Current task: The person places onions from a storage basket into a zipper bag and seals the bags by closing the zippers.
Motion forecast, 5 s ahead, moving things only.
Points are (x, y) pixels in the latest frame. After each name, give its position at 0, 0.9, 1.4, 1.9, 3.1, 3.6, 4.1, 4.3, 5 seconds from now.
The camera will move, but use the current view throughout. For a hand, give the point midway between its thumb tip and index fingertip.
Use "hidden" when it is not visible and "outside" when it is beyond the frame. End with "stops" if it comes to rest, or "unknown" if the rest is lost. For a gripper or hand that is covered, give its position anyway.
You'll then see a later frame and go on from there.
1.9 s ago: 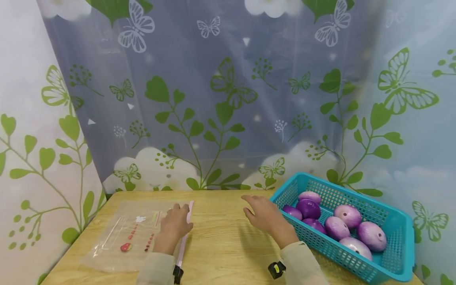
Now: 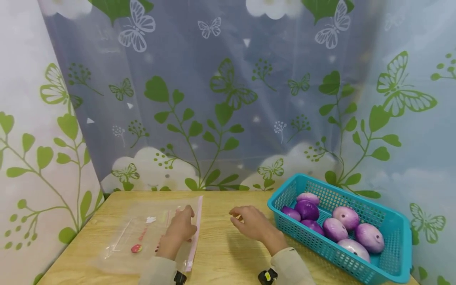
clear zipper bag with pink zip: (151, 236) (177, 235) (180, 234) (180, 232) (186, 232) (190, 231) (194, 230) (197, 228) (189, 221)
left hand: (195, 218) (216, 219) (219, 217) (217, 215) (217, 218) (209, 210) (215, 221) (210, 219) (212, 210)
right hand: (229, 214) (226, 212) (225, 214) (224, 211) (225, 225) (227, 223) (227, 217) (229, 215) (224, 224)

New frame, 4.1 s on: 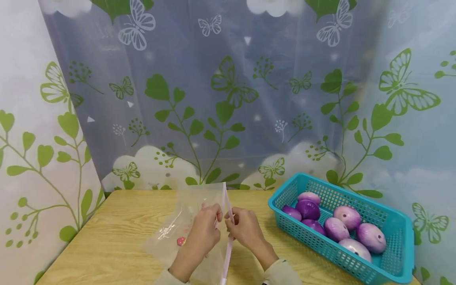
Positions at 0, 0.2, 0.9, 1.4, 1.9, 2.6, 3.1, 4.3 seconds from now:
clear zipper bag with pink zip: (194, 230) (197, 227) (188, 220) (185, 217) (197, 225) (187, 222) (186, 222) (196, 234)
left hand: (215, 220) (210, 219) (212, 210) (202, 206) (200, 212) (212, 214) (202, 208) (213, 209)
right hand: (227, 216) (229, 214) (224, 224) (231, 225) (225, 218) (228, 222) (232, 226) (230, 212)

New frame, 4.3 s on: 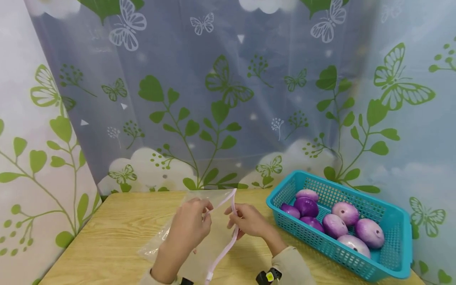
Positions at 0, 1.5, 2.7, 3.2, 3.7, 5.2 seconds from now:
left hand: (211, 210) (217, 210) (218, 207) (217, 206) (220, 205) (221, 207)

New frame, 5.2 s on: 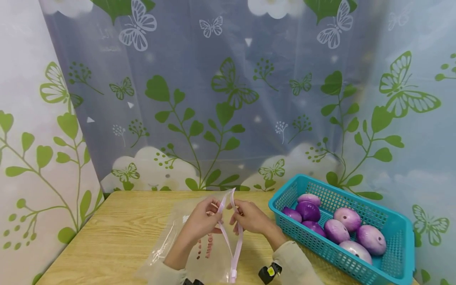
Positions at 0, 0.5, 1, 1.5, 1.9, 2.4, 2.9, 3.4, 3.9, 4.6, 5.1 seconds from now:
clear zipper bag with pink zip: (197, 241) (196, 241) (195, 240) (192, 240) (192, 239) (193, 239) (195, 234) (196, 234) (191, 234) stops
left hand: (224, 208) (223, 208) (220, 209) (222, 207) (222, 207) (217, 205) (203, 199) (209, 202) stops
right hand: (230, 208) (231, 208) (231, 210) (230, 210) (230, 206) (232, 208) (237, 216) (234, 215) (240, 207) (272, 193) (293, 196)

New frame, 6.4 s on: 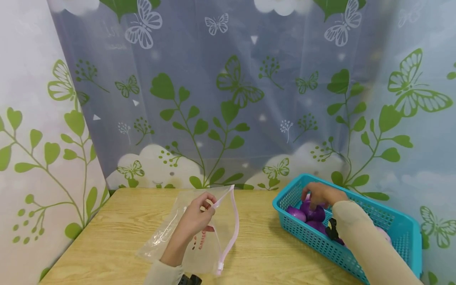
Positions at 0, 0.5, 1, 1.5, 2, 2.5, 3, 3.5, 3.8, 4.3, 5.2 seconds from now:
dark purple onion: (313, 210) (312, 211) (313, 211) (312, 210) (312, 206) (309, 197) (298, 196) (276, 201) (266, 206) (259, 211) (243, 217)
right hand: (303, 201) (305, 203) (305, 204) (302, 204) (304, 199) (301, 188) (292, 187) (272, 193) (262, 197) (257, 202) (241, 208)

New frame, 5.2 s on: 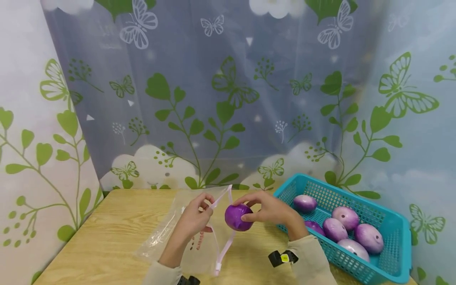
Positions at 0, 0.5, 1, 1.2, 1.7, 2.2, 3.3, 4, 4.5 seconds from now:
dark purple onion: (239, 217) (235, 218) (214, 230) (208, 225) (204, 221) stops
left hand: (215, 204) (216, 204) (215, 204) (214, 204) (207, 198) stops
right hand: (236, 208) (233, 209) (234, 208) (234, 208) (249, 197) (277, 194) (300, 197) stops

